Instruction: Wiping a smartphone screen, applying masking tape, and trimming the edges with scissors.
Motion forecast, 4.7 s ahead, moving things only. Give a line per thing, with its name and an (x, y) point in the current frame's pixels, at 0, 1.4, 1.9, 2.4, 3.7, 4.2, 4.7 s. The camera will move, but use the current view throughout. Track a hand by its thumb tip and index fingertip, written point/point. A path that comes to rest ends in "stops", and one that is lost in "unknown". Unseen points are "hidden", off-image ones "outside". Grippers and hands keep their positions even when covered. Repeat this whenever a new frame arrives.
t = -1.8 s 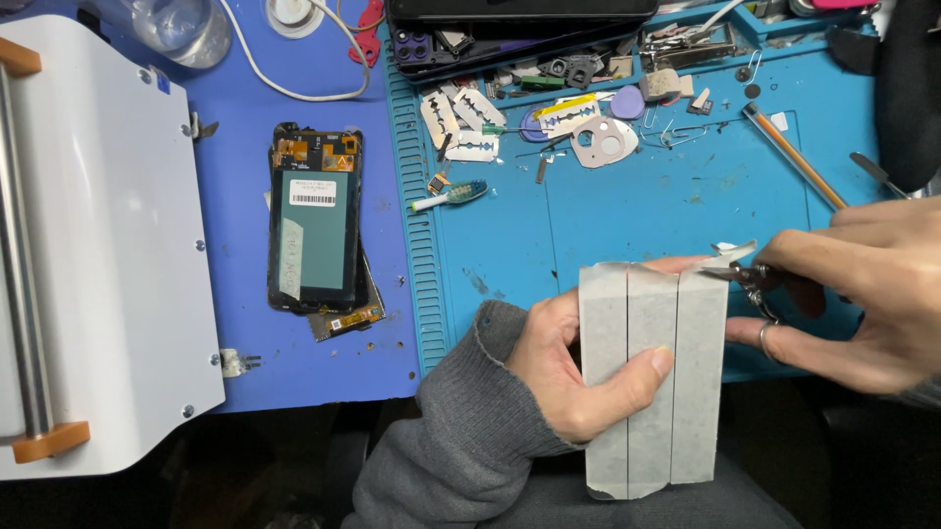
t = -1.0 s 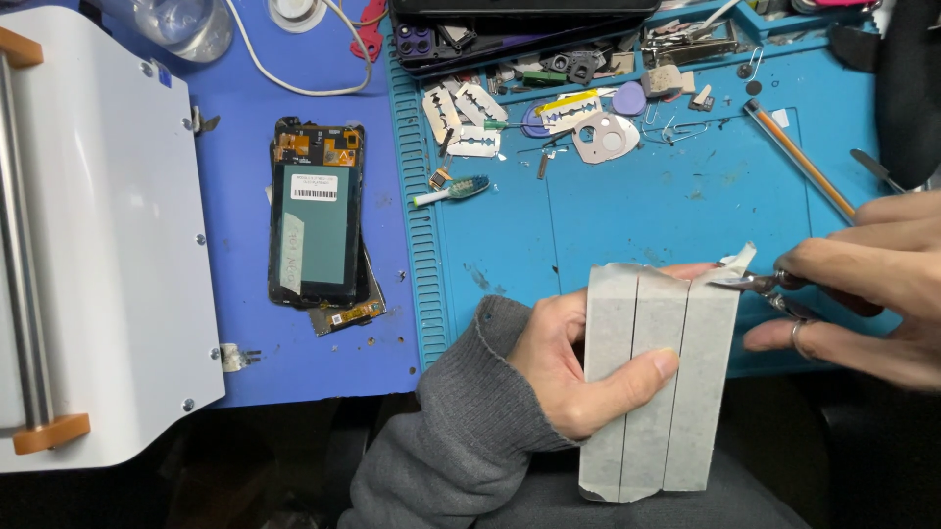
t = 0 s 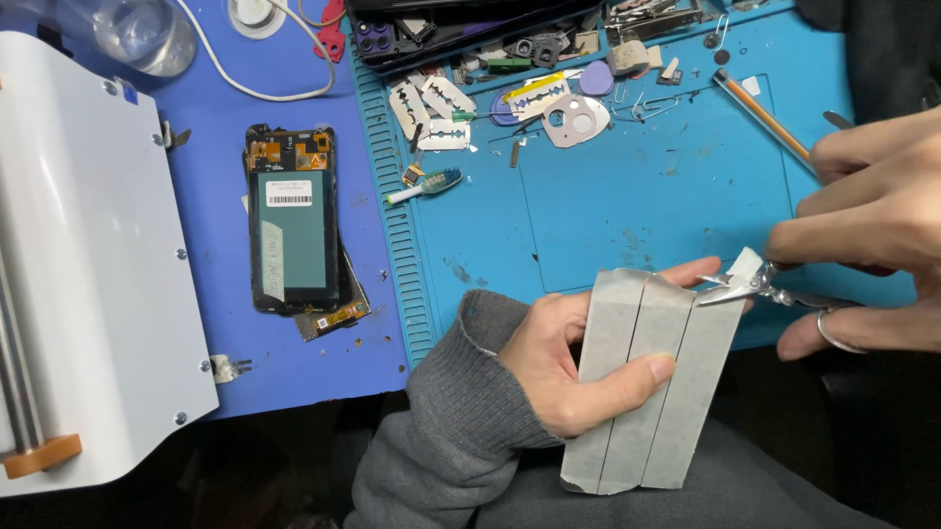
phone screen covered in masking tape: (650, 384) (666, 357) (662, 365) (663, 365) (671, 365) (661, 361) (657, 355)
small metal scissors: (765, 288) (823, 269) (816, 286) (818, 283) (823, 274) (906, 177) (785, 253)
curled masking tape scrap: (743, 267) (796, 247) (798, 262) (796, 257) (796, 252) (767, 247) (771, 240)
left hand: (663, 361)/(696, 310) (657, 337)/(677, 277) (659, 347)/(680, 292) (658, 347)/(677, 300) (663, 349)/(682, 294) (650, 341)/(673, 288) (654, 337)/(672, 281)
right hand: (775, 353)/(787, 276) (871, 273)/(803, 242) (868, 333)/(799, 233) (852, 297)/(794, 244) (858, 233)/(792, 248) (851, 210)/(822, 183) (728, 276)/(710, 242)

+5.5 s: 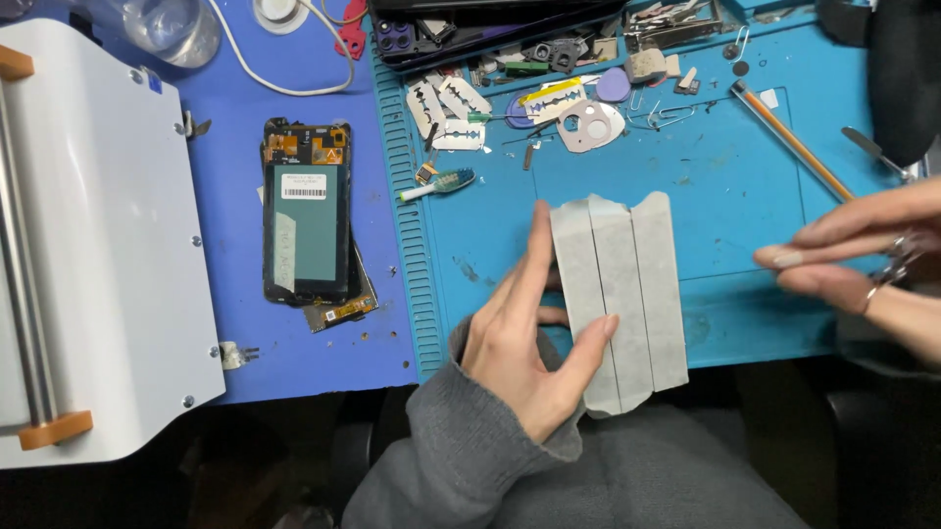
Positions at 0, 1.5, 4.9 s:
phone screen covered in masking tape: (620, 301) (655, 403) (655, 403)
small metal scissors: (900, 262) (737, 324) hidden
left hand: (611, 320)/(527, 204) (646, 373)/(628, 362) (543, 311)/(536, 301)
right hand: (814, 283)/(798, 235) (667, 351)/(651, 297) unknown

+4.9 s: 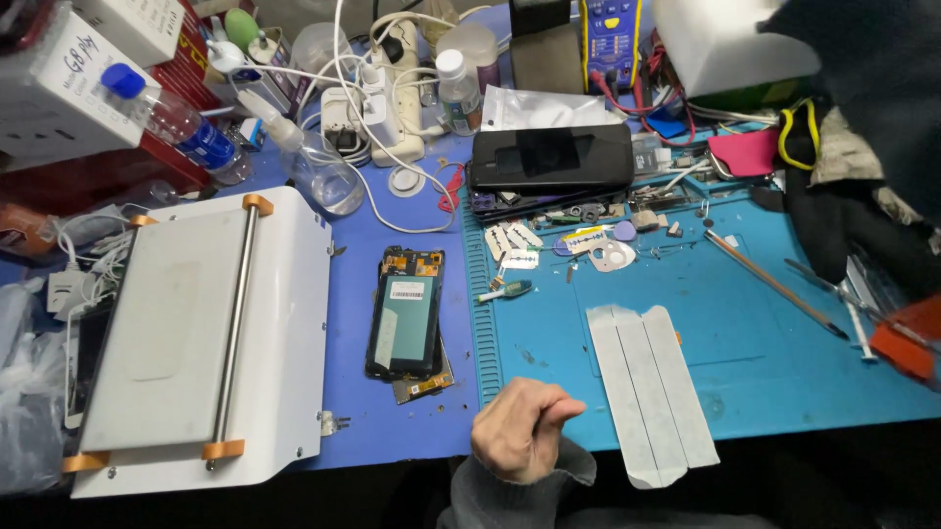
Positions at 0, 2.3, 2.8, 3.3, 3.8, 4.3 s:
phone screen covered in masking tape: (650, 394) (650, 394) (648, 412) (606, 408) (585, 382) (587, 378)
small metal scissors: hidden hidden (930, 482) (783, 420) (759, 363) (748, 328)
left hand: (579, 400)/(573, 400) (589, 521)/(603, 516) (672, 524)/outside (607, 389)/(599, 340) (611, 382)/(603, 348) (622, 387)/(615, 352)

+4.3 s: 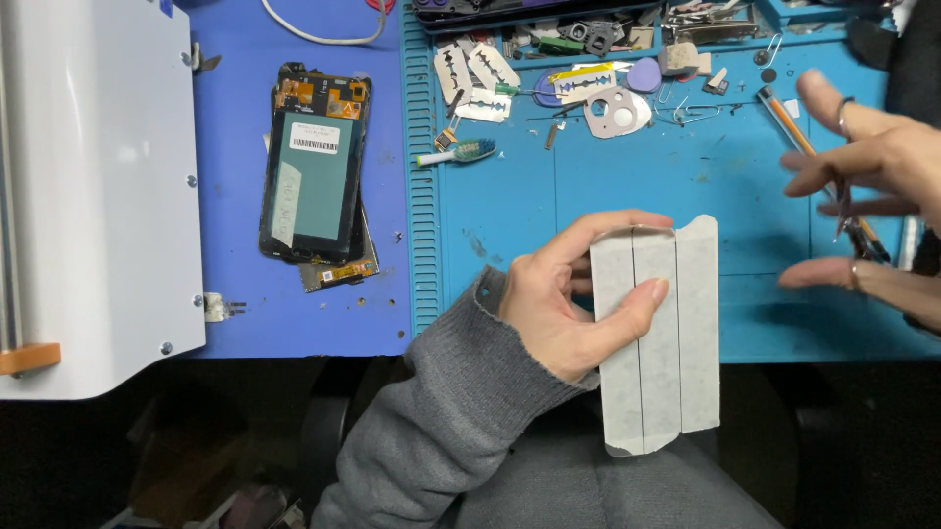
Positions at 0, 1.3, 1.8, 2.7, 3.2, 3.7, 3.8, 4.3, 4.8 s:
phone screen covered in masking tape: (657, 334) (665, 342) (666, 350) (666, 351) stops
small metal scissors: (844, 203) (755, 265) (718, 264) (720, 265) (720, 272) (737, 269) (725, 268) (719, 272) (716, 275)
left hand: (663, 289)/(666, 233) (670, 294)/(659, 237) (674, 306)/(665, 247) (675, 311)/(666, 244) (673, 316)/(672, 246) (673, 314)/(668, 223) (674, 316)/(670, 221) (676, 324)/(670, 259) (678, 326)/(674, 262)
right hand: (788, 297)/(789, 188) (765, 297)/(768, 253) (748, 304)/(744, 242) (744, 304)/(748, 257) (740, 315)/(751, 260) (756, 321)/(763, 259) (751, 320)/(757, 256) (744, 318)/(754, 260) (731, 326)/(736, 247)

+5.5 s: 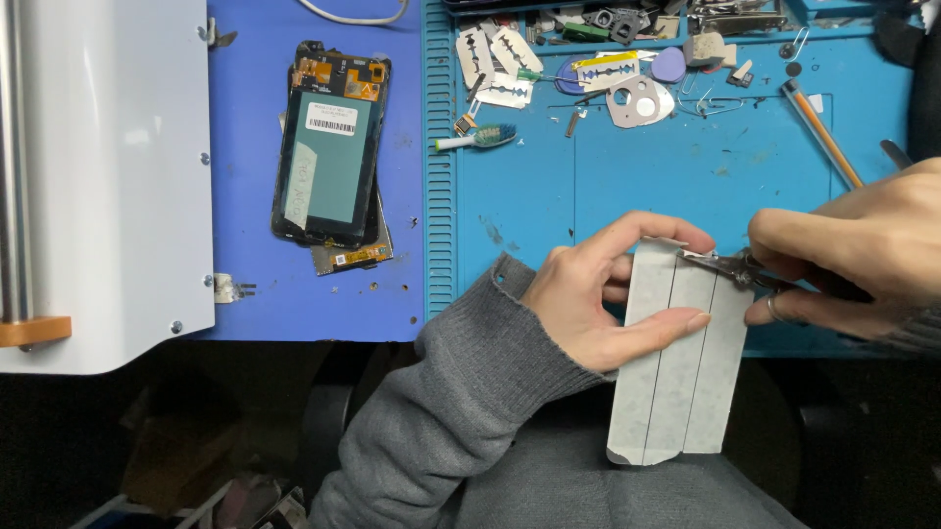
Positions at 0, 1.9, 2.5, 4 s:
phone screen covered in masking tape: (679, 353) (681, 269) (719, 254) (719, 254)
small metal scissors: (740, 269) (905, 237) (825, 287) (874, 400)
small masking tape scrap: (697, 254) (800, 245) hidden hidden
left hand: (699, 320)/(701, 249) (687, 298)/(604, 137) (840, 395)/(851, 367) (736, 321)/(681, 281)
right hand: (748, 310)/(799, 264) (822, 254)/(872, 223) (755, 318)/(800, 290) (789, 386)/(810, 306)

